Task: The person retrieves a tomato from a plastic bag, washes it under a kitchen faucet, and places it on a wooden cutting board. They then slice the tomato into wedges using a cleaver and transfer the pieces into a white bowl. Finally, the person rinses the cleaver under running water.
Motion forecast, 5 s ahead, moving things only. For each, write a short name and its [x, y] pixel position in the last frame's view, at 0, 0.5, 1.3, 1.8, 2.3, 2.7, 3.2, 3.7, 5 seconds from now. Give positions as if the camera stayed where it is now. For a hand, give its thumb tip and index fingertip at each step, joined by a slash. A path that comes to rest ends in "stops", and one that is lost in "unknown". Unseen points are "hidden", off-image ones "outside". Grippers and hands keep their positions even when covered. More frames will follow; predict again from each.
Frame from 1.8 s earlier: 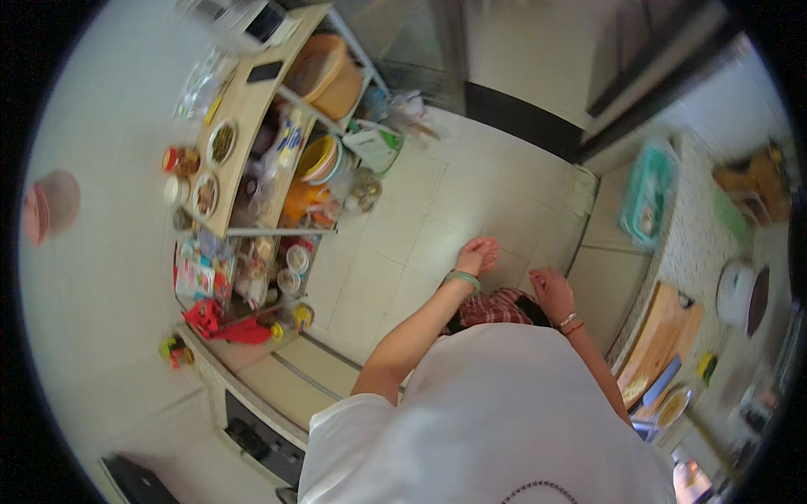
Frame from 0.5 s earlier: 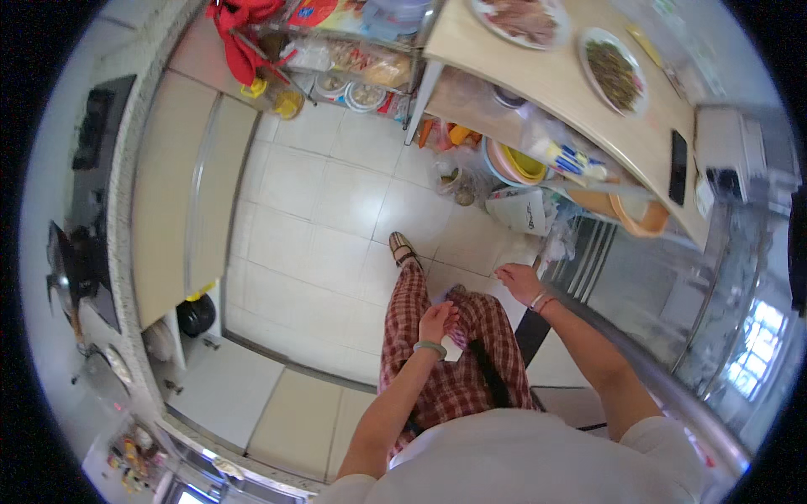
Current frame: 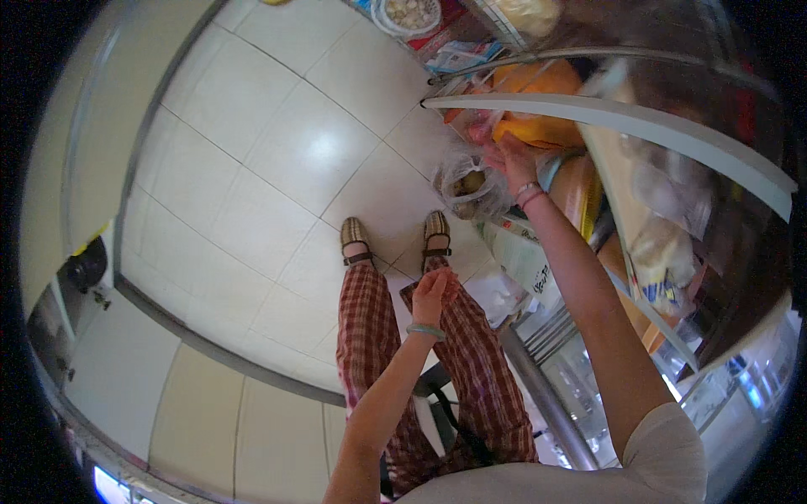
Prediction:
large red tomato: [478, 131] [478, 131] [387, 198] [374, 196] [367, 191] [366, 188] [390, 195] [378, 219] [430, 251]
clear plastic bag: [482, 131] [496, 129] [398, 214] [386, 207] [381, 202] [381, 197] [379, 202] [374, 199] [394, 212]
left hand: [441, 273]/[448, 270] [441, 240]/[447, 236] [385, 231]/[382, 216] [365, 222]/[362, 225] [355, 235]/[353, 225] [390, 206]/[385, 196] [380, 196]/[375, 191] [370, 212]/[375, 213] [423, 245]/[423, 237]
right hand: [501, 136]/[495, 133] [509, 116]/[505, 120] [411, 213]/[405, 205] [416, 203]/[425, 197] [418, 187]/[417, 190] [404, 189]/[395, 188] [415, 180]/[400, 180] [427, 168]/[416, 164] [413, 210]/[423, 215]

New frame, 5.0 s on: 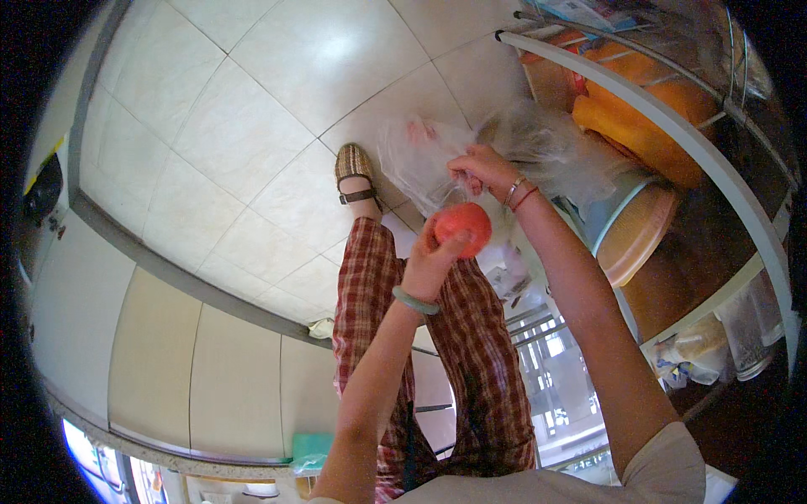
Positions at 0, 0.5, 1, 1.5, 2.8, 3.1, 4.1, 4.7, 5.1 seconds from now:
small red tomato: [420, 131] [450, 108] [435, 116] [446, 129] [427, 203] [429, 189] [538, 198] [524, 193] [512, 197]
large red tomato: [462, 229] [400, 196] [465, 207] [453, 224] [445, 207] [483, 169] hidden hidden [583, 81]
clear plastic bag: [422, 157] [432, 134] [438, 142] [453, 172] [453, 261] [486, 229] [600, 139] [589, 129] [604, 137]
left hand: [461, 228]/[457, 207] [395, 192]/[386, 180] [477, 223]/[459, 179] [458, 209]/[462, 190] [423, 209]/[428, 183] [446, 194]/[429, 163] [514, 169]/[545, 165] [509, 175]/[521, 160] [492, 174]/[512, 165]
right hand: [449, 164]/[458, 173] [491, 158]/[495, 155] [501, 194]/[494, 188] [473, 261]/[472, 247] [471, 348]/[460, 337] [552, 281]/[537, 282] [689, 163]/[681, 149] [627, 152]/[627, 147] [643, 165]/[674, 161]

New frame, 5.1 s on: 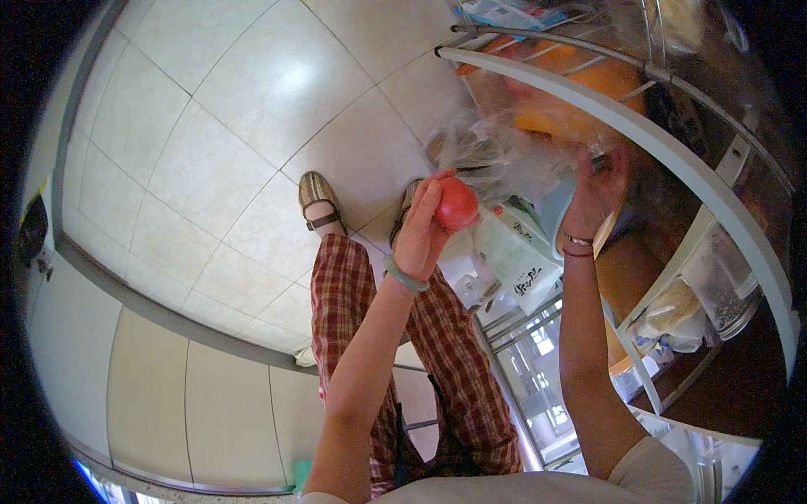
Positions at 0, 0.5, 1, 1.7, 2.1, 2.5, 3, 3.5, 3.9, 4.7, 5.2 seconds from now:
small red tomato: [454, 203] [448, 225] [452, 228] [454, 224] [451, 222] [455, 222] [452, 226] outside hidden outside hidden
clear plastic bag: [542, 132] [517, 114] [506, 114] [504, 110] [496, 106] [497, 110] [506, 105] hidden hidden hidden hidden
left hand: [431, 184]/[452, 173] [434, 185]/[456, 187] [440, 186]/[459, 182] [442, 183]/[460, 179] [437, 180]/[456, 176] [439, 179]/[461, 177] [414, 194]/[454, 181] outside unknown
right hand: [583, 151]/[616, 141] [515, 109]/[515, 107] [490, 79]/[494, 72] [499, 78]/[514, 73] [480, 88]/[518, 72] [500, 93]/[516, 82] [474, 226]/[479, 170] unknown

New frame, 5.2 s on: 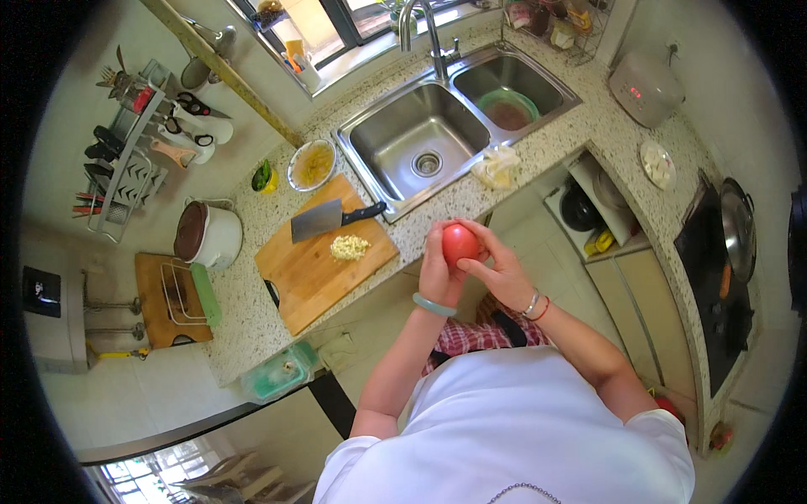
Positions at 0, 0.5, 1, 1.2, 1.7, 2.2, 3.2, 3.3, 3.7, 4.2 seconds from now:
small red tomato: [459, 244] [427, 155] [419, 105] [421, 101] [422, 101] [421, 107] [419, 117] [421, 116] stops
pale yellow dishcloth: [497, 168] [497, 159] [509, 151] stops
left hand: [434, 225]/[455, 223] [403, 143]/[415, 141] [400, 93]/[410, 97] [398, 94]/[409, 92] [402, 90]/[410, 93] [421, 100]/[416, 97] [398, 108]/[415, 110] [403, 109]/[413, 112] [409, 102]/[414, 103] [412, 103]/[421, 110]
right hand: [462, 262]/[465, 221] [493, 189]/[485, 176] [483, 90]/[483, 88] [455, 46]/[462, 38] [460, 52]/[460, 54] [423, 101]/[422, 108] [410, 99]/[409, 117] [415, 101]/[410, 116] [415, 99]/[416, 117] [427, 112]/[422, 127]

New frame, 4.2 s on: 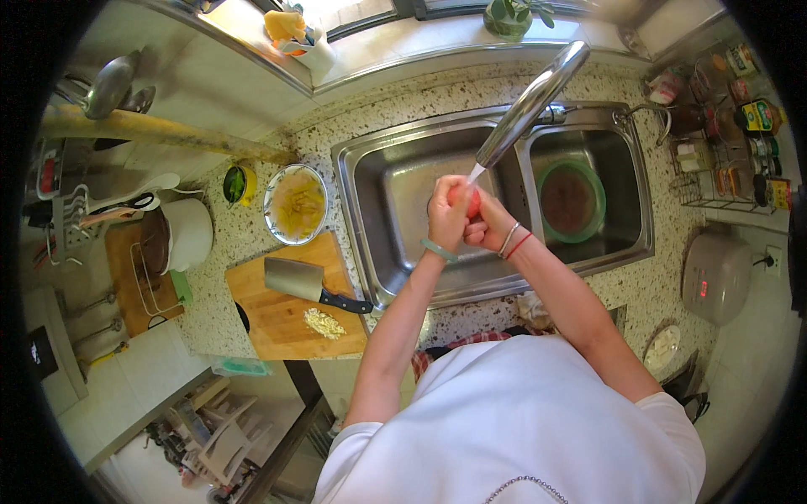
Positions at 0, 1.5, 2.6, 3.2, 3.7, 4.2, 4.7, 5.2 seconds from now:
left hand: [457, 181]/[466, 186] [450, 178]/[455, 172] [445, 175]/[464, 172] [441, 160]/[458, 167] [459, 170]/[468, 170] [465, 183]/[463, 176] [444, 163]/[464, 173] [469, 175]/[473, 173]
right hand: [474, 179]/[457, 207] [478, 176]/[455, 197] [469, 183]/[457, 198] [456, 170]/[451, 178] [478, 170]/[463, 196] [474, 188]/[462, 207] [466, 170]/[452, 188] [470, 178]/[456, 196]

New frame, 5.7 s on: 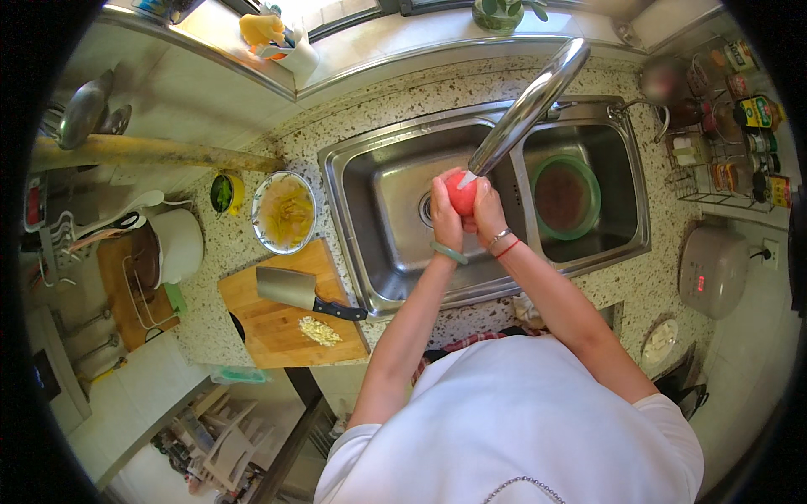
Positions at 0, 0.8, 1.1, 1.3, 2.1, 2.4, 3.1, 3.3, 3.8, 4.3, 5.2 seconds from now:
small red tomato: [462, 193] [461, 191] [461, 196] [465, 197] [454, 230] [412, 246] [249, 299] [244, 312] stops
pale yellow dishcloth: [526, 312] [526, 312] [526, 312] [526, 312] [526, 312] [526, 312] [526, 312] [526, 312] [545, 293] [467, 294] [523, 220]
left hand: [439, 179]/[453, 170] [435, 174]/[453, 173] [443, 181]/[450, 174] [452, 188]/[455, 176] [451, 227]/[446, 206] [419, 248]/[398, 222] [245, 297]/[238, 287] [236, 298]/[226, 287] [434, 329]/[435, 310] [423, 313]/[422, 298] [533, 242]/[519, 221]
right hand: [483, 173]/[462, 191] [553, 108]/[567, 95] [543, 128]/[560, 109] [463, 221]/[468, 167] [451, 253]/[460, 198] [464, 237]/[476, 212] [345, 304]/[345, 292] [397, 286]/[405, 270] [535, 297]/[545, 281] [459, 291]/[466, 281] [522, 237]/[523, 223]

